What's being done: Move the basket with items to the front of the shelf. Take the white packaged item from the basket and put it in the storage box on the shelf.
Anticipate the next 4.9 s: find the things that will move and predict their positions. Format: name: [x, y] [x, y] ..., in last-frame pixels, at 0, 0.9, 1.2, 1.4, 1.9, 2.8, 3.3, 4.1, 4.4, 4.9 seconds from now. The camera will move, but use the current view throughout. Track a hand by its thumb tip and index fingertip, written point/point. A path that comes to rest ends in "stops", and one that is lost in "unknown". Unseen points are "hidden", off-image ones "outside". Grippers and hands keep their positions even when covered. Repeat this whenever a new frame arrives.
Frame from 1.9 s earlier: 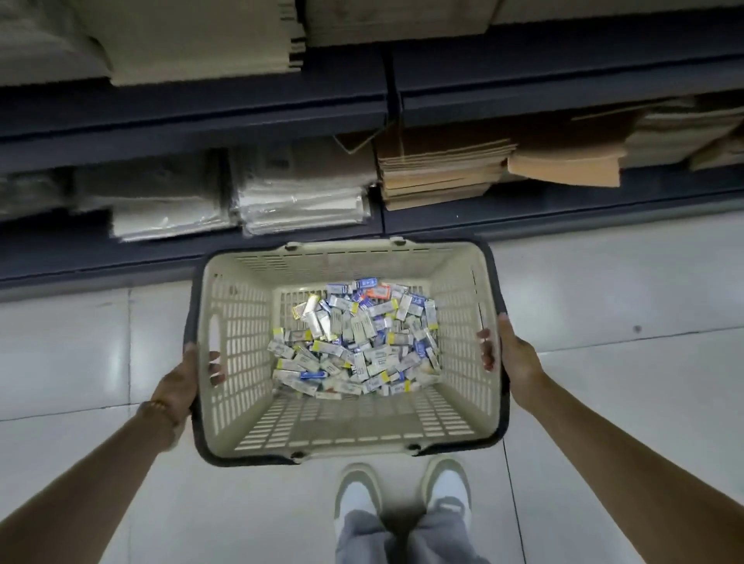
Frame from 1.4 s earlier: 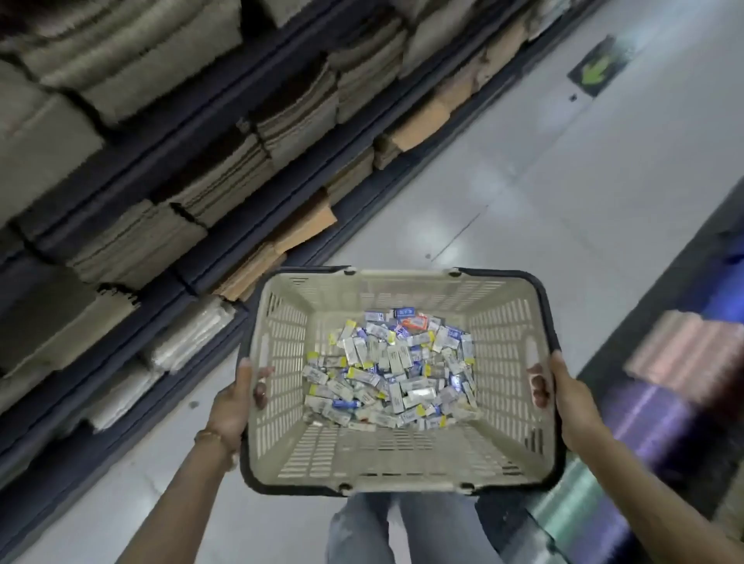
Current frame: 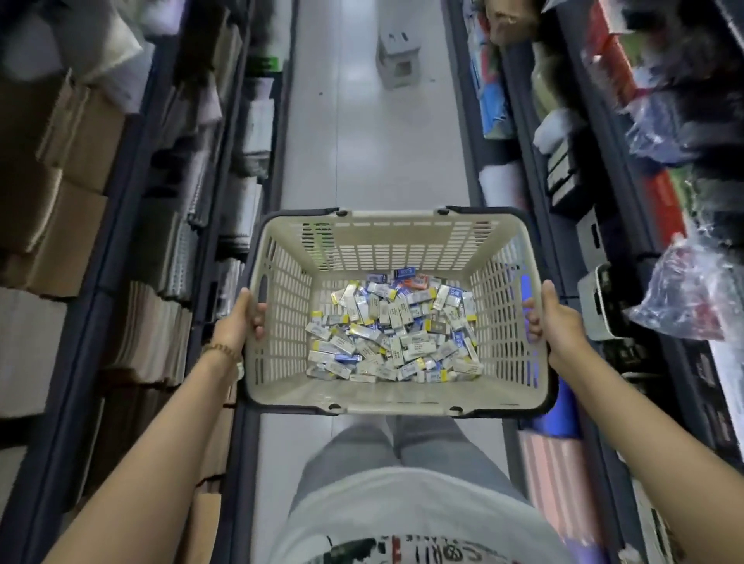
beige shopping basket with items: [398, 314] outside outside outside outside outside outside [314, 36] [316, 28] [314, 44]
left hand: [249, 287]/[272, 309] outside outside outside outside outside [301, 27]/[311, 24] [303, 69]/[311, 69] [295, 53]/[298, 66] [310, 62]/[313, 74]
right hand: [544, 282]/[520, 307] outside outside outside outside outside outside [305, 4]/[313, 14] outside [315, 44]/[313, 49]

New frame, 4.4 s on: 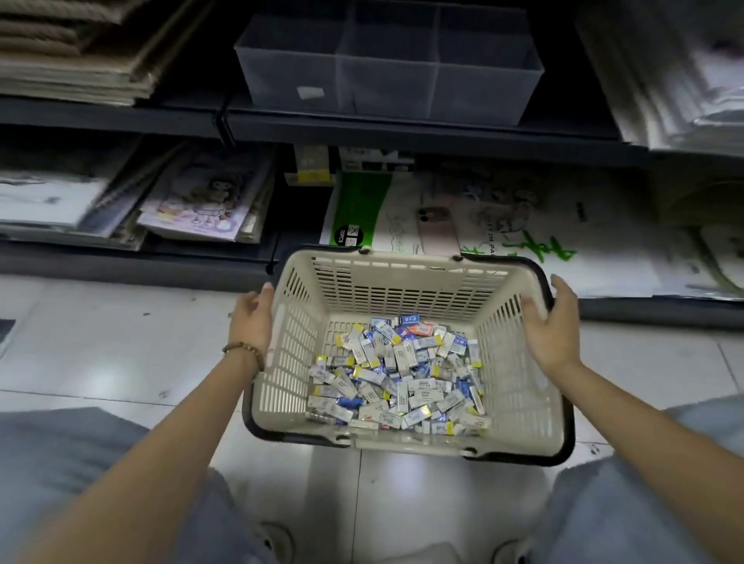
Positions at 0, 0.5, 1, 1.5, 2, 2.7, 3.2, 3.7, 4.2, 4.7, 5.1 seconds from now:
white packaged eraser: hidden hidden hidden hidden [374, 346] [364, 333] [366, 328] [353, 351] [353, 357] [349, 343] [345, 350]
left hand: [266, 283]/[268, 297] [353, 338]/[349, 351] [389, 369]/[389, 368] [404, 363]/[400, 360] [373, 338]/[366, 344] [363, 322]/[370, 329] [379, 311]/[385, 321] [366, 342]/[364, 346] [358, 337]/[363, 345] [358, 327]/[361, 330] [356, 329]/[362, 343]
right hand: [528, 291]/[543, 279] [433, 360]/[438, 353] [423, 400]/[422, 378] [417, 366]/[421, 362] [437, 398]/[439, 383] [398, 340]/[404, 328] [398, 317]/[393, 304] [397, 357]/[408, 340] [396, 335]/[405, 339] [389, 335]/[390, 339] [387, 338]/[388, 332]

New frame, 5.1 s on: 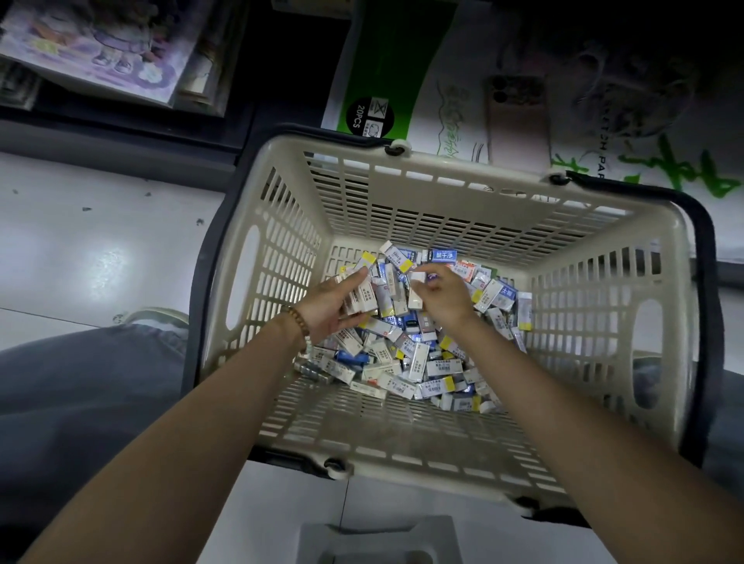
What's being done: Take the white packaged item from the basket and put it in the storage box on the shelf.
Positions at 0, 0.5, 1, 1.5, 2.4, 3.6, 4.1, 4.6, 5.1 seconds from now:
white packaged eraser: hidden hidden hidden hidden [467, 231] hidden hidden outside outside
white packaged eraser: hidden hidden [402, 286] [376, 285] [389, 226] hidden outside outside hidden
white packaged eraser: [350, 297] [348, 292] [339, 292] [343, 295] [338, 235] hidden outside outside hidden
left hand: [369, 270]/[374, 286] [367, 270]/[367, 272] [365, 271]/[366, 283] [366, 271]/[370, 278] [376, 229]/[373, 233] unknown
right hand: [409, 282]/[412, 273] [391, 277]/[385, 284] [401, 290]/[401, 277] [394, 279]/[385, 278] [480, 240]/[480, 227] unknown

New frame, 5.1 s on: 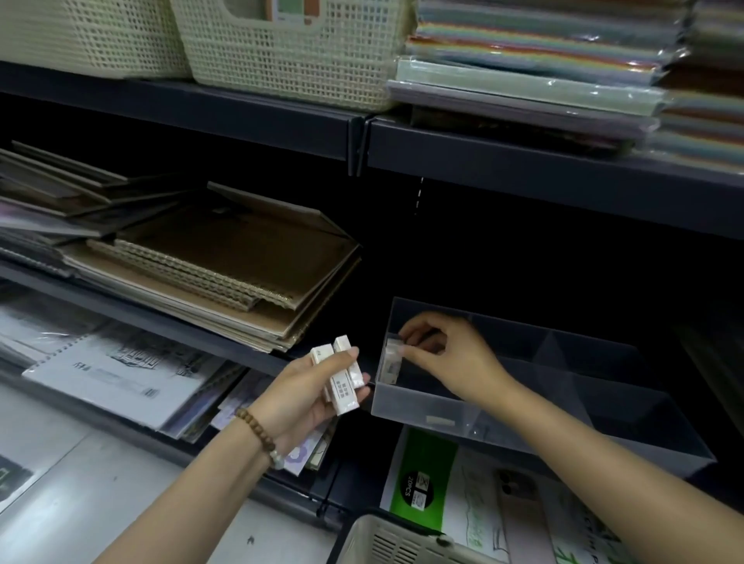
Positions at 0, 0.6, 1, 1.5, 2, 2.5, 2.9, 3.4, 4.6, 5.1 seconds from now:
white packaged eraser: [344, 378] [371, 359] [363, 366] [371, 352] [386, 342] [398, 365] [392, 363] [388, 380] stops
white packaged eraser: [322, 357] [333, 350] [313, 343] [322, 351] [319, 345] [343, 370] [339, 370] [360, 324] [407, 356] [398, 365]
left hand: [360, 352]/[361, 356] [368, 323]/[386, 338] [345, 307]/[356, 327] [351, 311]/[365, 346] [363, 325]/[339, 344] [386, 363]/[360, 382] [379, 357]/[367, 377] [357, 309]/[378, 296] [379, 373]/[387, 346] [380, 372]/[390, 347]
right hand: [396, 347]/[399, 336] [372, 356]/[370, 332] [361, 366]/[361, 363] [368, 353]/[363, 358] [396, 349]/[394, 331] [399, 373]/[395, 350] [384, 373]/[402, 354] [390, 332]/[378, 339] [412, 346]/[398, 330] [387, 371]/[394, 351]

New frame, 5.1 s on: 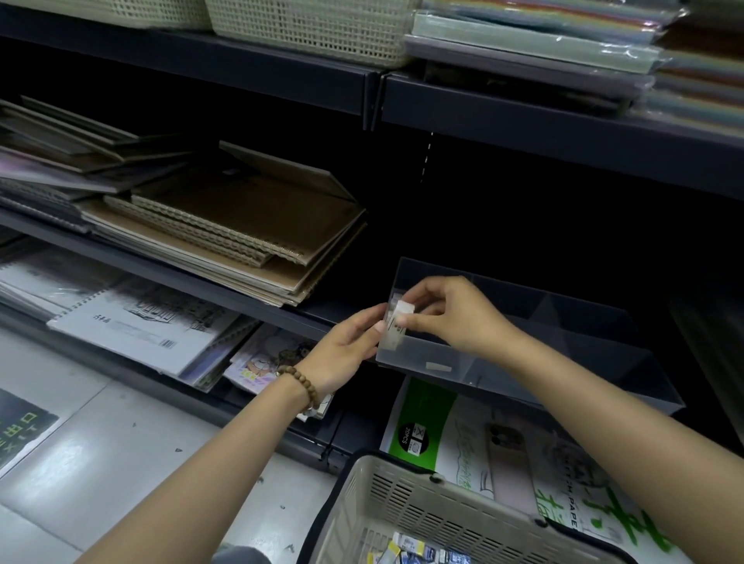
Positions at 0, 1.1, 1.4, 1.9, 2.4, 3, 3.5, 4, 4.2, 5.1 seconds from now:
white packaged eraser: [401, 319] [398, 310] [401, 302] stops
bunch of white packaged erasers: hidden hidden hidden hidden hidden hidden outside outside outside [348, 546]
white packaged eraser: hidden hidden hidden hidden hidden hidden outside outside outside [360, 549]
left hand: [384, 323]/[394, 302] [399, 315]/[392, 302] [386, 303]/[381, 292] outside/[431, 502] outside outside outside outside outside [378, 530]/[371, 536]
right hand: [391, 320]/[398, 304] [413, 326]/[395, 322] [433, 326]/[421, 302] outside/[485, 537] outside outside outside outside outside outside

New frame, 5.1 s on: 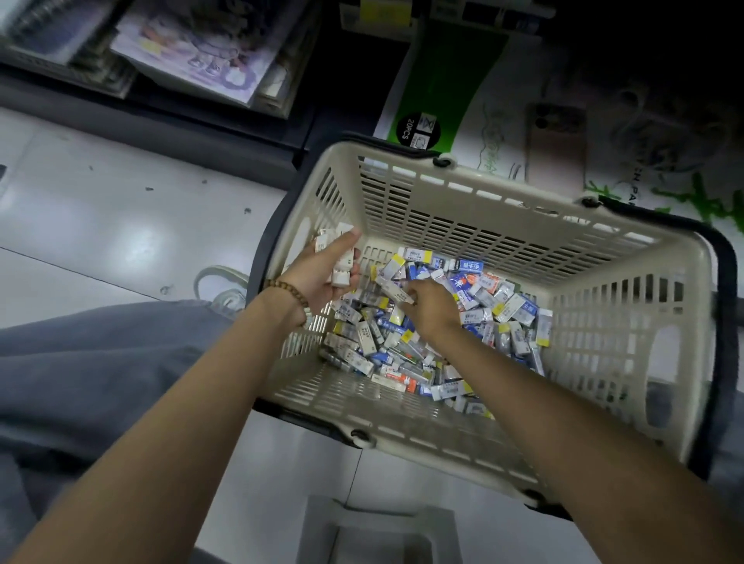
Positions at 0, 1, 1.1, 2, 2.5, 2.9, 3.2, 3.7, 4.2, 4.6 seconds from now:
bunch of white packaged erasers: [329, 248] [429, 149] [457, 26] hidden hidden outside outside outside hidden outside
white packaged eraser: [395, 291] [577, 82] outside hidden hidden outside outside outside outside hidden
white packaged eraser: [344, 250] [460, 138] [501, 8] hidden hidden outside outside outside hidden hidden
left hand: [363, 229]/[359, 240] [533, 120]/[498, 149] outside/[570, 23] unknown
right hand: [401, 301]/[403, 287] [566, 103]/[539, 120] outside unknown

